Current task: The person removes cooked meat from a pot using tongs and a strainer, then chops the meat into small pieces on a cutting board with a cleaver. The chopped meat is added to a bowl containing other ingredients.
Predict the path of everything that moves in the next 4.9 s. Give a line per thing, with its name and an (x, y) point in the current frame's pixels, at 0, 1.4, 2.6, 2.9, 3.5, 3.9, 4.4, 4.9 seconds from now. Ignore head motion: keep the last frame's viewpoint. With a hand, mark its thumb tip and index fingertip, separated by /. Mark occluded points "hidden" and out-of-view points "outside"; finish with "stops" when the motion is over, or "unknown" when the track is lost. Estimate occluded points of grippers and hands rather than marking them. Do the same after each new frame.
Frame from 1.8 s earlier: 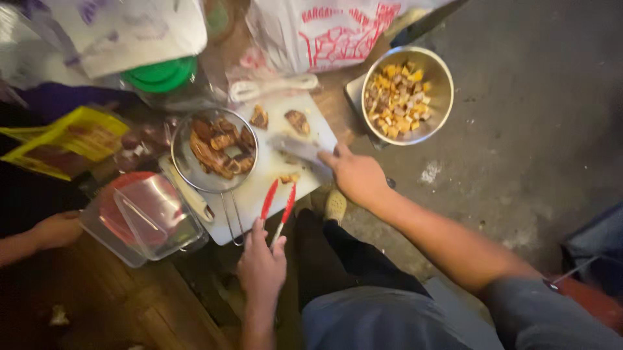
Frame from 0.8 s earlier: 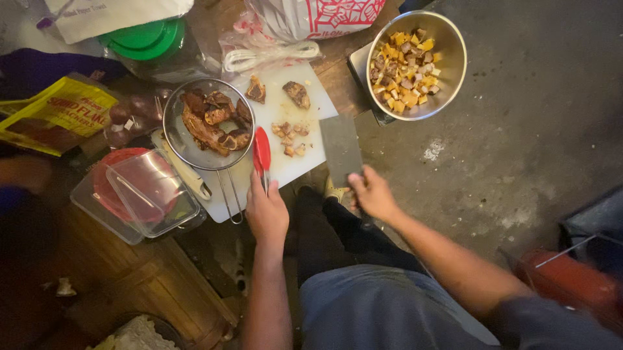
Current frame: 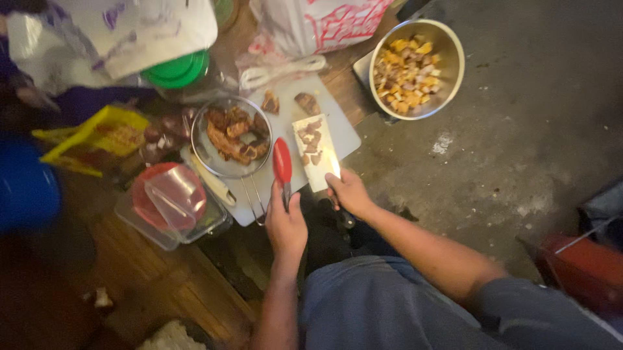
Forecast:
red-tipped tongs: (283, 173) (334, 110) outside outside outside outside outside outside
cleaver: (318, 157) (355, 130) hidden hidden hidden hidden hidden hidden
left hand: (294, 196)/(273, 181) (343, 133)/(319, 113) outside outside outside outside outside outside
right hand: (329, 176)/(328, 181) (395, 157)/(386, 141) outside outside outside outside outside outside

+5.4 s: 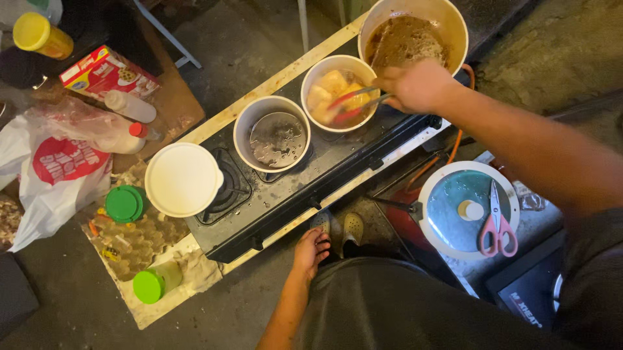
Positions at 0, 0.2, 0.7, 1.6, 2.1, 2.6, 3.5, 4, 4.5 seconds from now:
red-tipped tongs: (360, 100) (371, 83) (361, 88) (361, 94) (358, 101) (367, 85) (361, 83) (360, 89) (351, 86)
right hand: (386, 103)/(376, 84) (390, 95)/(388, 80) (381, 97)/(383, 84) (376, 98)/(392, 86) (379, 111)/(393, 100) (386, 88)/(391, 82) (381, 96)/(396, 87) (379, 105)/(384, 90) (367, 102)/(378, 97)

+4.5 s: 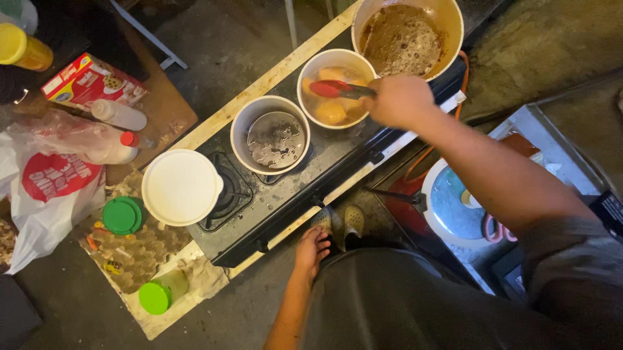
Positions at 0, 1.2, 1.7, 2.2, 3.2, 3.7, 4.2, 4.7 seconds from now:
red-tipped tongs: (345, 90) (448, 98) (321, 217) (255, 309) (256, 303) (220, 337) outside outside
left hand: (317, 229)/(322, 226) (354, 218)/(355, 217) (349, 222)/(356, 215) (273, 300)/(282, 293) (272, 291)/(283, 287) (230, 323)/(243, 309) outside (205, 349)/(218, 337)
right hand: (362, 106)/(372, 99) (461, 135)/(453, 135) (351, 246)/(346, 243) (341, 204)/(349, 196) (409, 108)/(418, 104) (281, 294)/(281, 284) outside/(242, 342) (319, 212)/(326, 198)

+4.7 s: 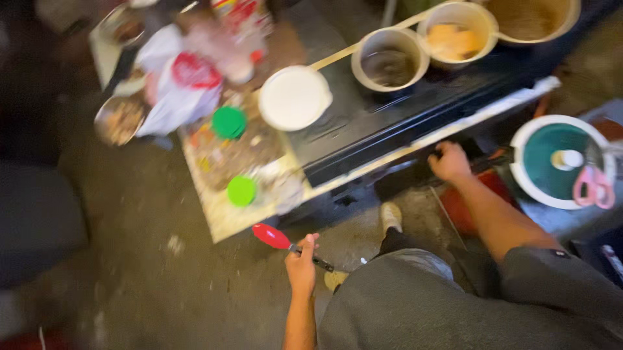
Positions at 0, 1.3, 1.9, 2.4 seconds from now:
red-tipped tongs: (291, 248) (258, 262) (144, 250) (149, 133)
left hand: (309, 237)/(316, 237) (273, 249)/(269, 241) (155, 314)/(168, 303) (113, 290)/(124, 284)
right hand: (427, 158)/(436, 147) (298, 272)/(289, 257) (175, 259)/(174, 249) (166, 147)/(165, 125)

